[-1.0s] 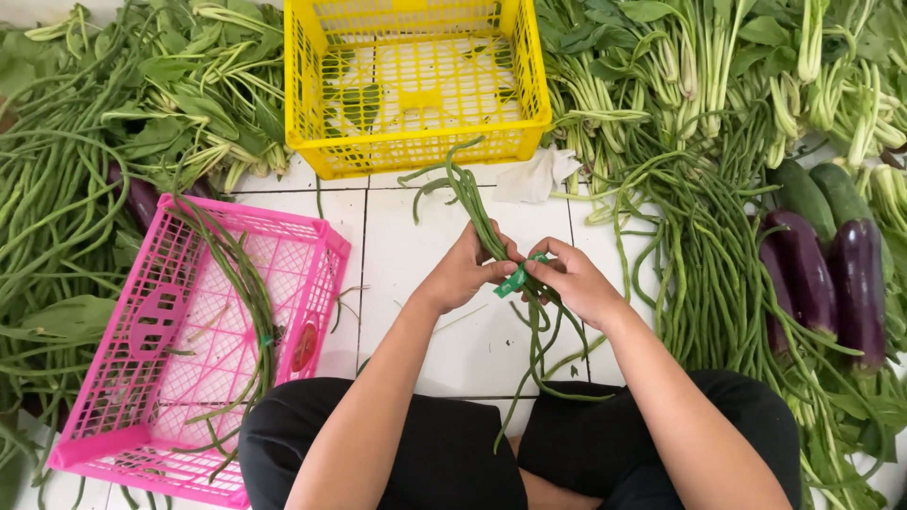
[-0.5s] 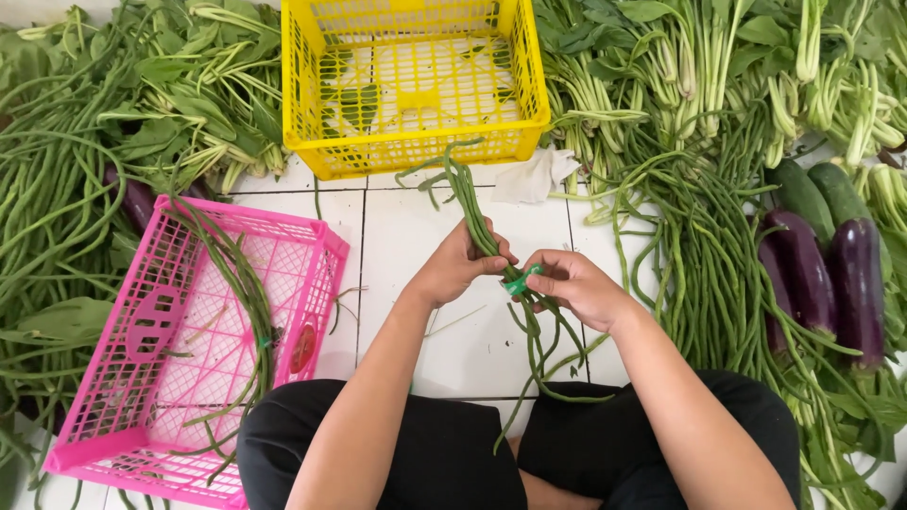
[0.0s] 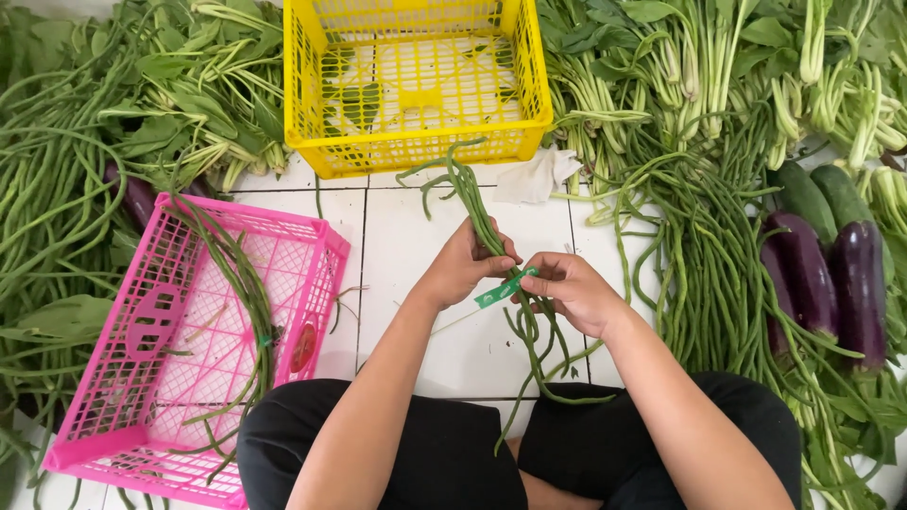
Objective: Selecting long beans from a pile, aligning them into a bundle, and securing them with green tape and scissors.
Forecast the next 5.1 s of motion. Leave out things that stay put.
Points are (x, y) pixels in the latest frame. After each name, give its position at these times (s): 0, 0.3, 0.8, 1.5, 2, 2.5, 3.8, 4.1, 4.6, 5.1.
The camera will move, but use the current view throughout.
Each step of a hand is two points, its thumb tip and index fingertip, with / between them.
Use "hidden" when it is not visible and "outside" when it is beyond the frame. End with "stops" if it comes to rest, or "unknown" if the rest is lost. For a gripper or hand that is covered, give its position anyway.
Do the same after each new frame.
strip of green tape: (507, 288) (514, 276) (506, 282) (507, 277) (506, 270) (505, 271) (526, 260) stops
left hand: (513, 262)/(497, 236) (513, 263)/(496, 235) (512, 261)/(493, 233) (513, 256)/(494, 232) (509, 255)/(489, 228) (511, 256)/(492, 226) (519, 267)/(521, 236) (519, 262)/(525, 236) (522, 260)/(526, 229) (529, 251)/(530, 229)
right hand: (514, 280)/(521, 284) (512, 276)/(524, 281) (512, 274)/(539, 274) (519, 270)/(528, 271) (507, 281)/(514, 255) (515, 281)/(515, 256) (528, 269)/(523, 245) stops

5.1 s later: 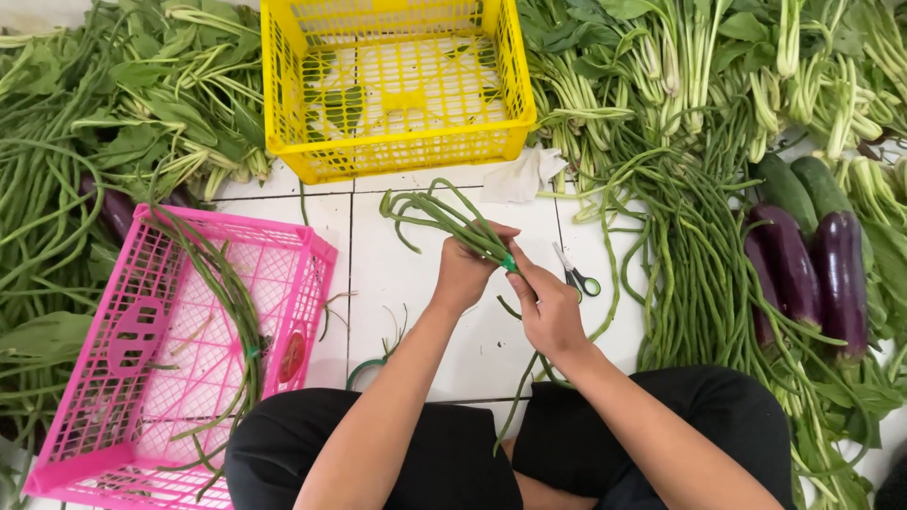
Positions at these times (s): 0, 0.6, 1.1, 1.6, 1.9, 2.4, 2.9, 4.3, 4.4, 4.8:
left hand: (515, 254)/(515, 232) (512, 261)/(511, 247) (508, 255)/(500, 249) (506, 272)/(501, 264) (512, 273)/(505, 267) (504, 264)/(501, 264) (507, 259)/(504, 258) (510, 252)/(527, 249) (501, 244)/(521, 243) (493, 244)/(503, 247)
right hand: (513, 274)/(509, 245) (513, 271)/(509, 246) (508, 275)/(507, 247) (515, 272)/(518, 244) (518, 272)/(520, 251) (513, 273)/(513, 258) (515, 265)/(507, 257) (516, 263)/(513, 263) (514, 259)/(512, 262) (577, 225)/(551, 246)

